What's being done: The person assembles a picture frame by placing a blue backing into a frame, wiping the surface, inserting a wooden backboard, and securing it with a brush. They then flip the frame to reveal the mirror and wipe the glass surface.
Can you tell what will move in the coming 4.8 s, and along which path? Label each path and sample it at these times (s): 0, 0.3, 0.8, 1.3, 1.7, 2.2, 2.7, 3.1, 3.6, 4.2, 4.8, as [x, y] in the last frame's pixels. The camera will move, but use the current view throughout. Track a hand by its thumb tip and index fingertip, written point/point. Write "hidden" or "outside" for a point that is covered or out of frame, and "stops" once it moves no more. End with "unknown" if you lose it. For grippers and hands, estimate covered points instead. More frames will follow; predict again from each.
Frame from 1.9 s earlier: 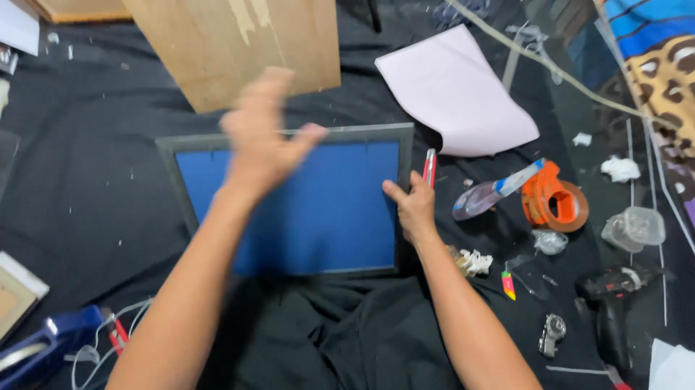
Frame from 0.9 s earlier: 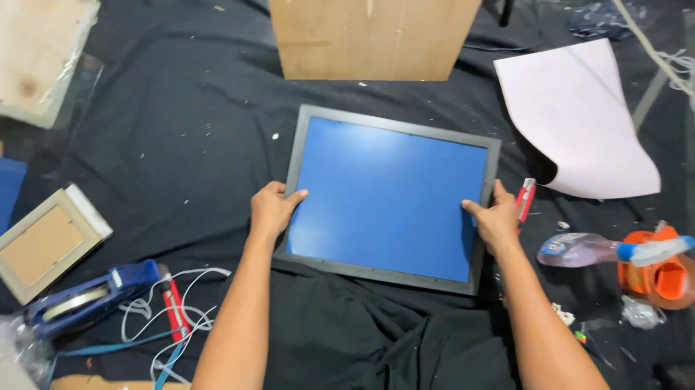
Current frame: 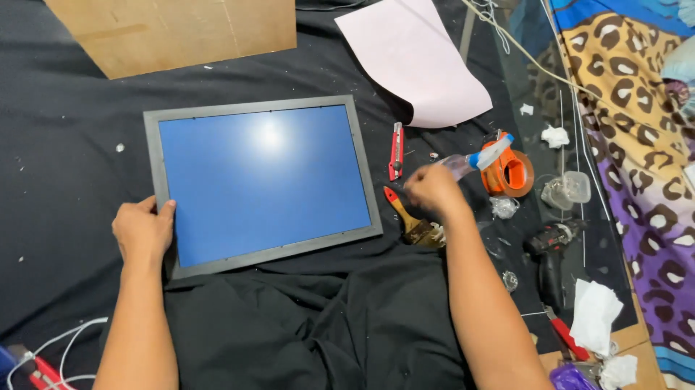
gray picture frame with blue backing: [264, 184] [266, 179] [266, 182] [273, 183] [273, 183] [273, 183] [273, 183] [265, 190] [276, 176] stops
paintbrush with red-tipped handle: [412, 222] [397, 199] [395, 183] [214, 211] [201, 141] [192, 119] [365, 195] [376, 203] [391, 212] [409, 224] [409, 224]
left hand: [168, 207]/[159, 202] [181, 209]/[148, 200] [169, 207]/[135, 208] [140, 215]/[84, 196] [178, 224]/[101, 200] [192, 222]/[113, 193] [184, 204]/[119, 182] [179, 185]/[141, 189] [162, 162]/[157, 163] [130, 151]/[132, 152] [116, 148]/[112, 171]
right hand: [412, 189]/[410, 193] [404, 215]/[407, 209] [383, 194]/[395, 192] [225, 210]/[224, 208] [219, 145]/[217, 138] [213, 115]/[211, 115] [367, 200]/[369, 190] [339, 199]/[362, 181] [351, 167]/[365, 175] [360, 164]/[367, 167] [361, 164]/[368, 163]

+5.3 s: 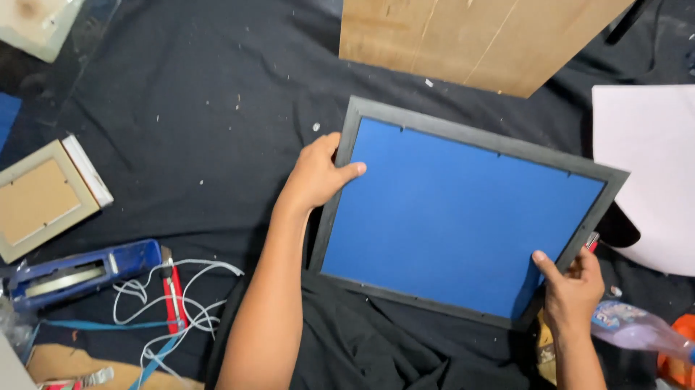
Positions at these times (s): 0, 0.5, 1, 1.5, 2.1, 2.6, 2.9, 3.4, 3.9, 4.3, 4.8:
gray picture frame with blue backing: [454, 214] [446, 212] [432, 227] [441, 207] [436, 207] [437, 211] [434, 210] [425, 218] stops
paintbrush with red-tipped handle: [546, 347] [546, 347] [546, 347] [546, 347] [546, 347] [546, 347] [546, 347] [592, 357] [457, 318] [436, 252] [399, 250]
left hand: [355, 171]/[352, 153] [365, 178]/[354, 145] [370, 193]/[351, 149] [335, 240]/[311, 218] [334, 228]/[309, 216] [336, 232]/[313, 214] [326, 221]/[309, 225] [343, 230]/[324, 221] [339, 205]/[315, 188] [334, 190]/[320, 168] [343, 181]/[325, 160]
right hand: [540, 259]/[566, 244] [516, 252]/[554, 230] [513, 270]/[559, 238] [510, 283]/[539, 277] [506, 283]/[533, 283] [557, 292]/[559, 286] [595, 380]/[592, 365] [558, 333]/[578, 331] [462, 287]/[460, 274] [461, 235]/[462, 230] [435, 241]/[432, 236]

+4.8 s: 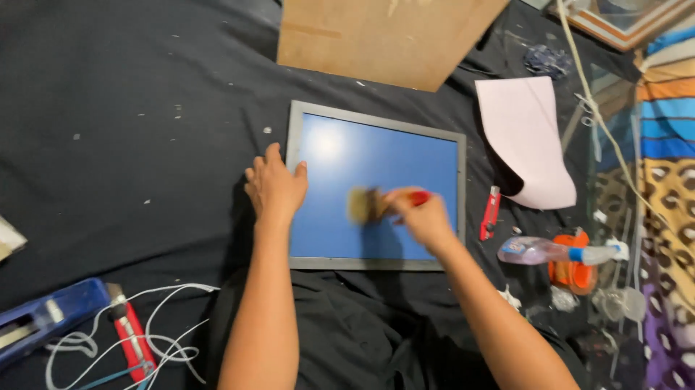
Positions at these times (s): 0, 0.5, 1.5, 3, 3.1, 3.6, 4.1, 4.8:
gray picture frame with blue backing: [377, 187] [377, 187] [368, 185] [386, 200] stops
paintbrush with red-tipped handle: [381, 203] [475, 257] [510, 297] stops
crumpled white tissue: [509, 298] [509, 298] [461, 251] [444, 229] [378, 221] [444, 202] [435, 193] [417, 178]
left hand: [301, 165]/[275, 150] [301, 172]/[272, 155] [280, 172]/[266, 168] [300, 246]/[299, 191] stops
right hand: [394, 199]/[389, 197] [464, 262]/[472, 259] [482, 249]/[482, 246] [444, 237]/[443, 242] [377, 233]/[374, 238] [445, 210]/[447, 209] [428, 202]/[429, 204] [413, 185]/[415, 189]

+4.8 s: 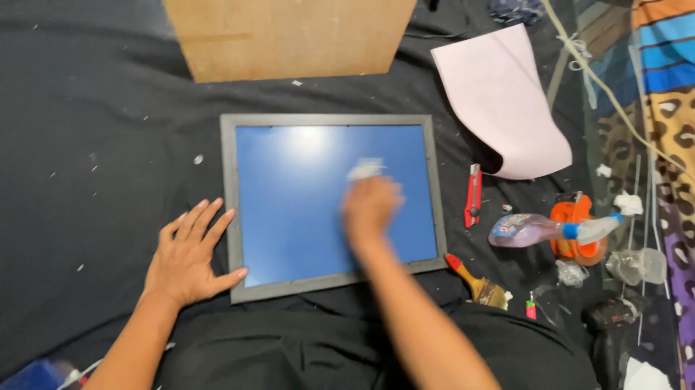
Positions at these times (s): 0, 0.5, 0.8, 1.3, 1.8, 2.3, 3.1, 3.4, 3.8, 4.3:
crumpled white tissue: [367, 170] [415, 142] [260, 175] [390, 133] [244, 185] [243, 142] [279, 247] [423, 219] [283, 241] [235, 212]
right hand: [361, 180]/[366, 184] [411, 158]/[414, 155] [272, 195]/[267, 180] [384, 143]/[384, 151] [258, 183]/[261, 187] [261, 145]/[268, 154] [290, 262]/[290, 255] [408, 234]/[411, 234] [301, 245]/[308, 246] [250, 230]/[251, 229]

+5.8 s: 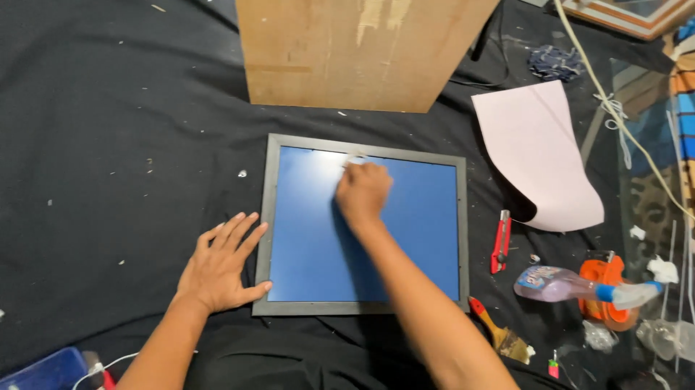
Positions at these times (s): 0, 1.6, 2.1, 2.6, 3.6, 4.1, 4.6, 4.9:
crumpled white tissue: [354, 161] hidden hidden hidden [501, 264] stops
left hand: [270, 285]/[265, 225] outside unknown
right hand: [346, 171]/[347, 175] [465, 273]/[469, 261] [469, 275]/[470, 265] [465, 274]/[468, 263] [452, 251]/[460, 231] [443, 257]/[463, 220] stops

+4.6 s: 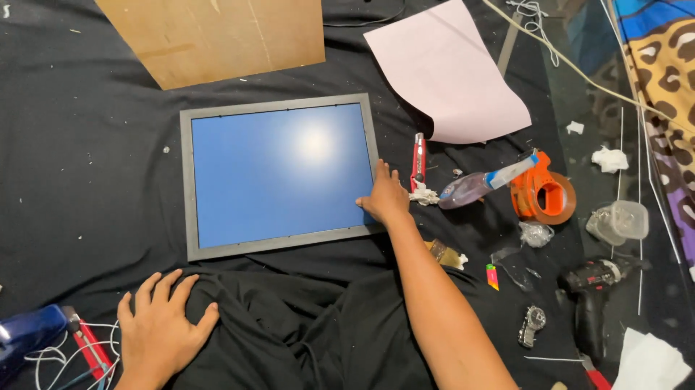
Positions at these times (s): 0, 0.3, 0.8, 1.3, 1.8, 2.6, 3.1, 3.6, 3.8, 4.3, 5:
plywood backboard: [223, 36] [223, 36] [223, 36] [214, 9] [229, 87] [242, 230] [201, 159] [279, 191] [283, 180] stops
left hand: [213, 310]/[188, 281] [210, 281]/[190, 249] [178, 13]/outside [172, 0]/outside [187, 117]/[208, 103] [186, 277]/[211, 262] [105, 176]/[126, 147] [239, 268]/[244, 241] [197, 250]/[150, 218] [183, 231]/[168, 223] [189, 232]/[182, 225]
right hand: [362, 204]/[383, 162] [359, 200]/[379, 162] [360, 161]/[384, 142] [360, 158]/[379, 145] [371, 138]/[374, 141] [397, 159]/[372, 160] [412, 150]/[392, 150] [380, 192]/[380, 167] [368, 187]/[372, 167] [355, 189]/[361, 167] [356, 190]/[361, 172]

